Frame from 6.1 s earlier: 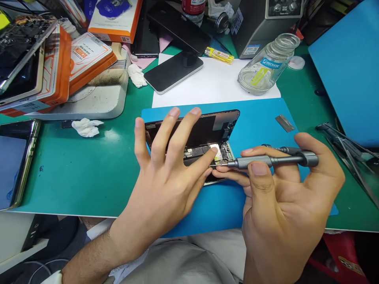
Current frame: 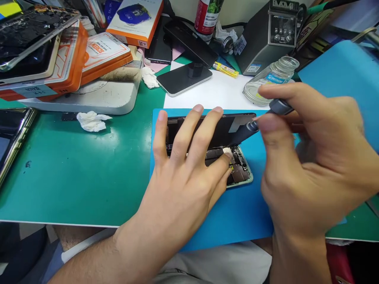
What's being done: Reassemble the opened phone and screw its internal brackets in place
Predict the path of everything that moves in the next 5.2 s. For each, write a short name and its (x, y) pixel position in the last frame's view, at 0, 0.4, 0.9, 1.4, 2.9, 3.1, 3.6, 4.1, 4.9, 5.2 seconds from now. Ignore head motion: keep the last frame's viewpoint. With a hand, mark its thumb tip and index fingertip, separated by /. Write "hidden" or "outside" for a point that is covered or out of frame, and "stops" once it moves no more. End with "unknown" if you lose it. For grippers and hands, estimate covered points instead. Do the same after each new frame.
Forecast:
gray precision screwdriver: (259, 124) (263, 122) (271, 122) (288, 126) (292, 138) (301, 138) (321, 137) (344, 137) (357, 91) (298, 72)
opened phone with raised screen: (208, 151) (208, 153) (209, 152) (209, 151) (208, 151) (208, 150) (209, 150) (208, 152) (224, 162) (217, 161)
left hand: (226, 167)/(228, 156) (225, 168)/(227, 156) (226, 167)/(226, 154) (222, 167)/(228, 154) (230, 169)/(229, 156) (228, 168)/(226, 157) (224, 164)/(227, 154) (228, 166)/(230, 155) (232, 173)/(241, 161) (232, 175)/(240, 164)
right hand: (262, 120)/(264, 81) (254, 131)/(269, 82) (246, 137)/(284, 74) (254, 138)/(326, 74) (288, 130)/(338, 85) unknown

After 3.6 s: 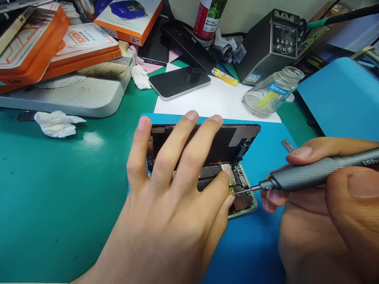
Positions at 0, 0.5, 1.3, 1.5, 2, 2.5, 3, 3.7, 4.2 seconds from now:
gray precision screwdriver: (355, 165) outside (373, 108) (302, 83) (277, 88) (320, 96) (367, 106) outside outside
clear glass jar: (272, 93) (272, 93) (272, 93) (274, 93) (228, 109) (223, 108) (216, 106) stops
opened phone with raised screen: (204, 167) (202, 171) (226, 192) (215, 191) (210, 190) (214, 186) (211, 181) stops
left hand: (222, 188)/(225, 174) (227, 192)/(229, 175) (235, 209)/(244, 188) (234, 214)/(244, 193) (234, 218)/(241, 197) (233, 212)/(240, 190) (223, 191)/(227, 178) (297, 184)/(270, 176) (268, 174)/(251, 162)

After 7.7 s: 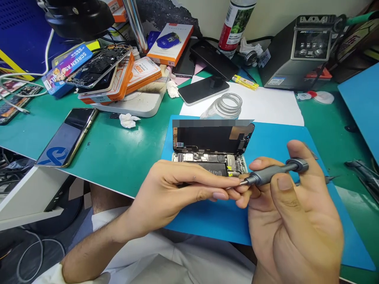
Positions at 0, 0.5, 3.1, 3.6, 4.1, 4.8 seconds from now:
gray precision screwdriver: (269, 174) (267, 174) hidden hidden (252, 137) (211, 157)
opened phone with raised screen: (211, 153) (211, 153) (206, 155) (203, 151) (198, 147) (198, 147)
left hand: (233, 194)/(249, 178) (230, 192)/(245, 179) (227, 184)/(235, 165) (232, 182)/(235, 165) unknown

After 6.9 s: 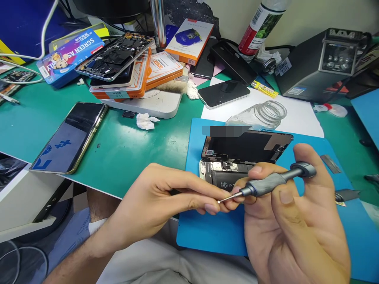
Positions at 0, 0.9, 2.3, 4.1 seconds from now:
gray precision screwdriver: (269, 183) (296, 187) (273, 185) hidden
left hand: (223, 201)/(240, 198) (244, 213)/(269, 205) (230, 212)/(259, 209) (225, 204)/(248, 213)
right hand: (279, 181)/(298, 146) (315, 181)/(329, 150) (292, 176)/(295, 149) unknown

